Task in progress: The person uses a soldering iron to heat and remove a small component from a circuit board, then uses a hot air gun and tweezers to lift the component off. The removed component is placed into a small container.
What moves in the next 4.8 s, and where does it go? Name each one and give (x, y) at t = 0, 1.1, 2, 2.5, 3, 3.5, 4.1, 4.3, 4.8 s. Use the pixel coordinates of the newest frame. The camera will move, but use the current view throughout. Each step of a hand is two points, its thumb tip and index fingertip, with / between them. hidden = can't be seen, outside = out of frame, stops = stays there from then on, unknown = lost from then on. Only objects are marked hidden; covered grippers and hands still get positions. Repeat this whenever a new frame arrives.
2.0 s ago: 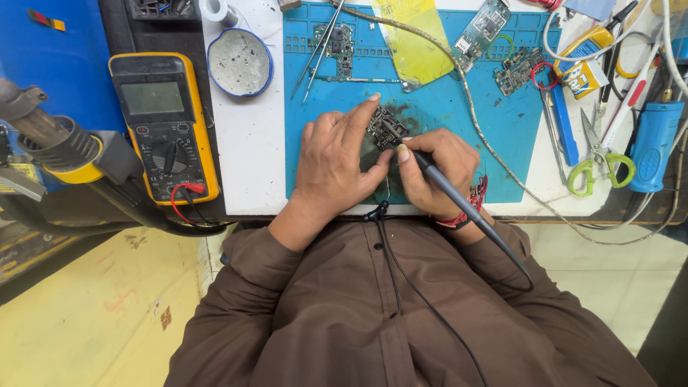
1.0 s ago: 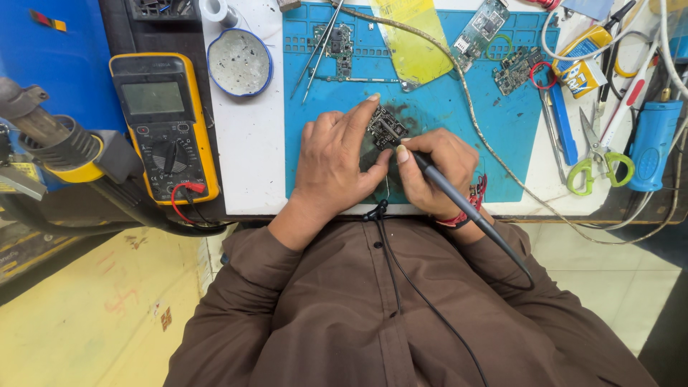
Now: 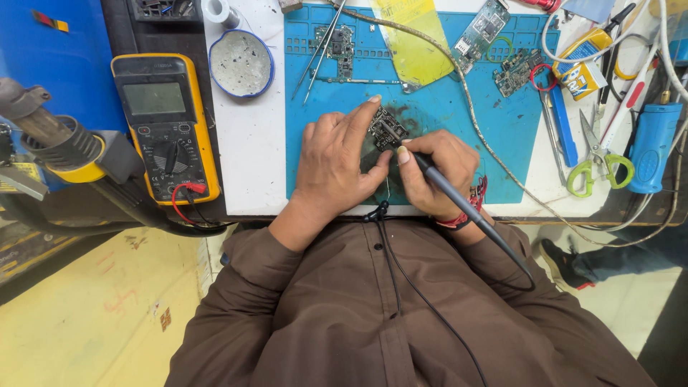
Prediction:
right hand: (402, 147)/(410, 146) (403, 145)/(410, 144) (402, 144)/(409, 144) (402, 145)/(409, 144) (401, 146)/(408, 145) (401, 146)/(407, 145) (401, 146)/(408, 145) (408, 140)/(423, 133) (403, 144)/(413, 143)

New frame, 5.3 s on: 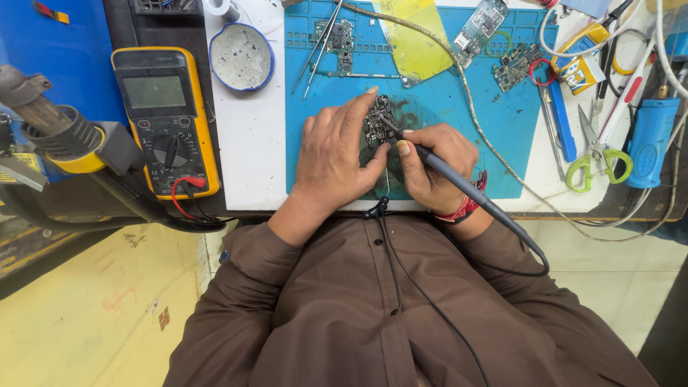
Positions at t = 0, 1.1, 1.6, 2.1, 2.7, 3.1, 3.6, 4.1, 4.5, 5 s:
grey soldering iron: (460, 181) (462, 182) (461, 182) (461, 183) (461, 181) (487, 154) (547, 37) (537, 62) (536, 76) (516, 92)
small black circuit board: (377, 121) (377, 121) (378, 122) (378, 122) (378, 122) (380, 118) (381, 110) (378, 113) (382, 110) (380, 107)
left hand: (384, 150)/(371, 87) (384, 149)/(372, 88) (384, 149)/(372, 89) (384, 149)/(371, 89) (384, 149)/(372, 87) (386, 144)/(369, 82) (387, 133)/(372, 72) (370, 96)/(367, 73) (372, 99)/(351, 82) (365, 118)/(371, 76)
right hand: (400, 139)/(411, 137) (403, 139)/(411, 137) (403, 139)/(411, 138) (402, 139)/(411, 137) (403, 138)/(411, 136) (435, 121)/(437, 117) (507, 15)/(501, 17) (483, 63)/(476, 69) (496, 65)/(485, 69) (453, 93)/(451, 94)

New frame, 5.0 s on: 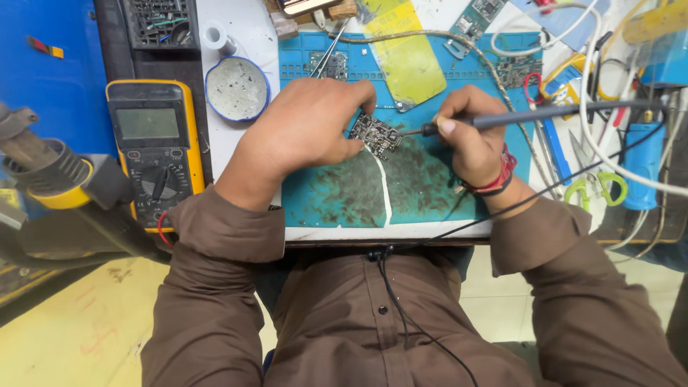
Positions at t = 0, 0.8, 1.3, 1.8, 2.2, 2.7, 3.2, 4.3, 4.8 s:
grey soldering iron: (507, 118) (490, 137) (495, 142) (501, 85) (491, 107) (496, 134) (492, 138) stops
left hand: (361, 145)/(365, 105) (359, 131)/(355, 114) (360, 134)/(357, 120) (354, 117)/(350, 117) (353, 125)/(354, 115) (354, 160)/(359, 114) (354, 157)/(359, 115) (352, 156)/(359, 114) (344, 149)/(360, 117)
right hand: (446, 120)/(444, 121) (413, 135)/(421, 134) (424, 131)/(430, 128) (455, 77)/(446, 85) (428, 115)/(431, 108) (413, 142)/(419, 135) (411, 143)/(419, 137) (410, 144)/(413, 136) (408, 145)/(412, 138)

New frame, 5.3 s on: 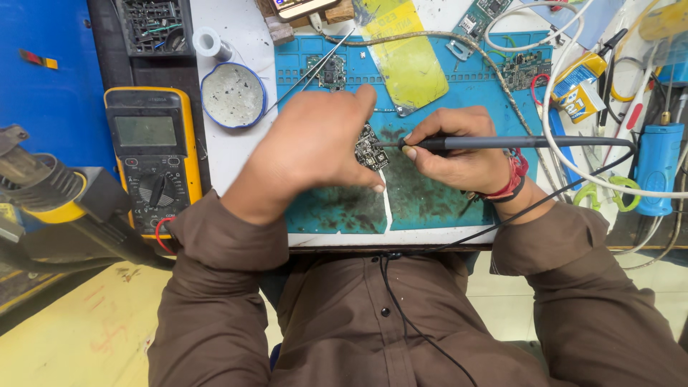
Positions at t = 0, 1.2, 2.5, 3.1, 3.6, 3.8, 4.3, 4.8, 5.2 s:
left hand: (373, 185)/(359, 111) (359, 164)/(363, 110) (360, 167)/(359, 113) (347, 194)/(352, 104) (368, 182)/(362, 81) (375, 180)/(368, 91) (367, 162)/(363, 106) stops
right hand: (411, 151)/(414, 143) (410, 151)/(415, 143) (412, 149)/(418, 140) (419, 146)/(425, 140) (424, 141)/(430, 136) (421, 142)/(429, 137) (411, 147)/(420, 141) stops

